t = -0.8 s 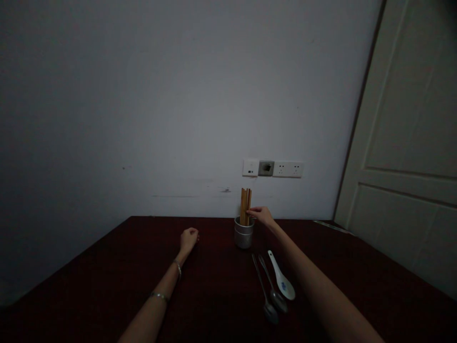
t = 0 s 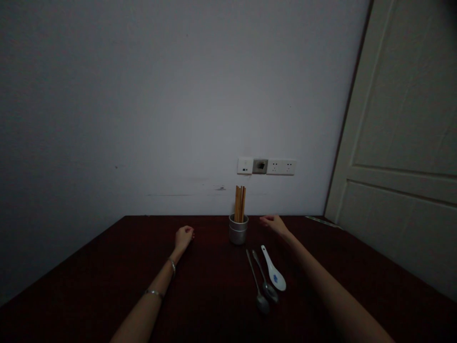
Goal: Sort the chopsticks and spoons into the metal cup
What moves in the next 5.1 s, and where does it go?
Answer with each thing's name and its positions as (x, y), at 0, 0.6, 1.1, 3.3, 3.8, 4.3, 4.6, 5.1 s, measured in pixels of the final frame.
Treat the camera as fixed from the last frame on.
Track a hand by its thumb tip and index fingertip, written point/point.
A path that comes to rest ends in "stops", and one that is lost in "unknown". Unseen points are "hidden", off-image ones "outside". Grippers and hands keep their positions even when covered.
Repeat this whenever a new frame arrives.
small round metal spoon: (257, 286) (257, 286) (257, 286) hidden (252, 240) (243, 226) (241, 234) (241, 241)
right hand: (261, 219)/(260, 221) (276, 243)/(273, 238) (276, 243)/(273, 238) (277, 243)/(275, 238) (277, 243)/(275, 238) (276, 243)/(274, 238) (277, 241)/(274, 235) (245, 232)/(241, 233)

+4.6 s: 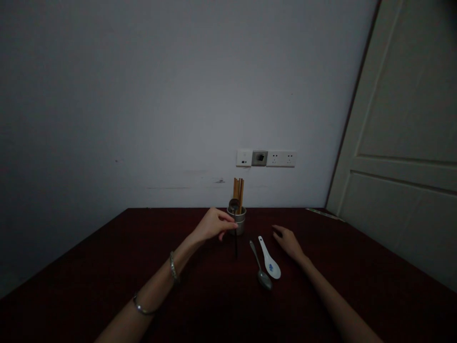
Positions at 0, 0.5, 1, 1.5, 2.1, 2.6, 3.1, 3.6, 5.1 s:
small round metal spoon: (236, 225) (236, 231) (237, 233) (240, 217) (239, 189) (235, 202) (234, 205) stops
left hand: (238, 226)/(235, 229) (238, 231)/(236, 236) (240, 235)/(238, 238) (233, 223)/(234, 227) (217, 219)/(219, 222) (221, 227)/(222, 232) stops
right hand: (274, 232)/(271, 226) (238, 222)/(236, 223) (236, 224)/(236, 226) (240, 208)/(240, 210) (237, 180)/(238, 182) (233, 198)/(235, 199) (232, 205)/(237, 203) stops

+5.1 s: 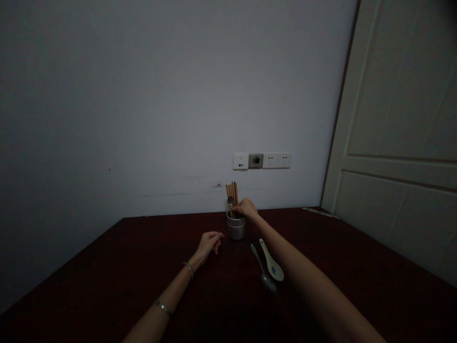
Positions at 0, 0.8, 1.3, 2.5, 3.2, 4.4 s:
large oval metal spoon: (264, 272) (264, 272) (264, 272) hidden (262, 268) (229, 215)
right hand: (233, 211)/(236, 210) (278, 231)/(279, 228) (286, 239)/(285, 235) stops

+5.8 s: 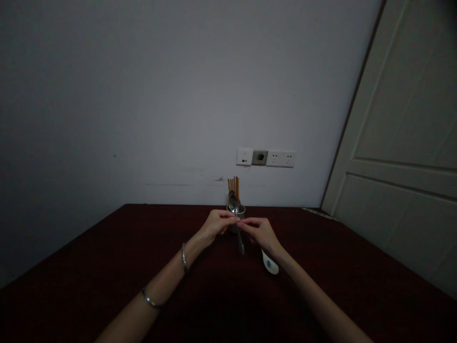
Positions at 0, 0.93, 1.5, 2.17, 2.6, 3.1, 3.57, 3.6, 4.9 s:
large oval metal spoon: (237, 222) (249, 192) (240, 194) (236, 199) (237, 200) stops
left hand: (239, 219)/(237, 222) (225, 209)/(222, 209) (240, 211)/(227, 199) (239, 211)/(234, 202) (239, 213)/(235, 203) (239, 212)/(235, 202) (239, 211)/(233, 201) (239, 211)/(233, 201) (243, 199)/(241, 210)
right hand: (238, 223)/(237, 226) (248, 195)/(247, 197) (239, 198)/(239, 199) (237, 205)/(237, 205) unknown

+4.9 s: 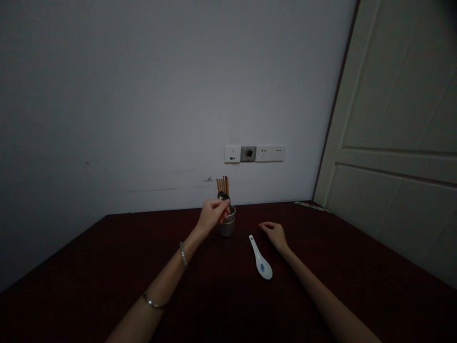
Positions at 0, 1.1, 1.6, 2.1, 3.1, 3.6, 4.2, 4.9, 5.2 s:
white ceramic soup spoon: (261, 260) (261, 262) (256, 254) (222, 218) (233, 213) (231, 209) (230, 200) (230, 213) (230, 212)
left hand: (229, 202)/(228, 214) (257, 234)/(251, 248) (252, 224)/(246, 237) (214, 193)/(211, 207) (223, 229)/(218, 234) (232, 230)/(226, 237) (228, 217)/(211, 199) (227, 215)/(220, 203) (226, 215)/(222, 204)
right hand: (261, 225)/(259, 225) (259, 227)/(257, 228) (258, 228)/(256, 229) (239, 218)/(238, 223) (242, 201)/(241, 204) (229, 193)/(230, 194) (228, 189)/(227, 190) (229, 205)/(229, 206) (230, 206)/(229, 207)

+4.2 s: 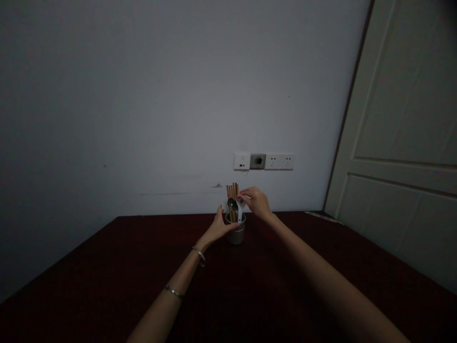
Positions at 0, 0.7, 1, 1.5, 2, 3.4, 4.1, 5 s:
white ceramic soup spoon: (241, 207) (239, 220) stops
left hand: (238, 224)/(221, 205) (237, 222)/(229, 209) (237, 222)/(231, 211) (237, 221)/(235, 211) (237, 221)/(235, 211) (217, 215)/(219, 216) (196, 221)/(201, 223) (199, 252)/(194, 245)
right hand: (239, 196)/(238, 197) (239, 212)/(239, 213) (240, 213)/(239, 214) (239, 213)/(238, 213) (238, 213)/(236, 211) (260, 222)/(253, 219) unknown

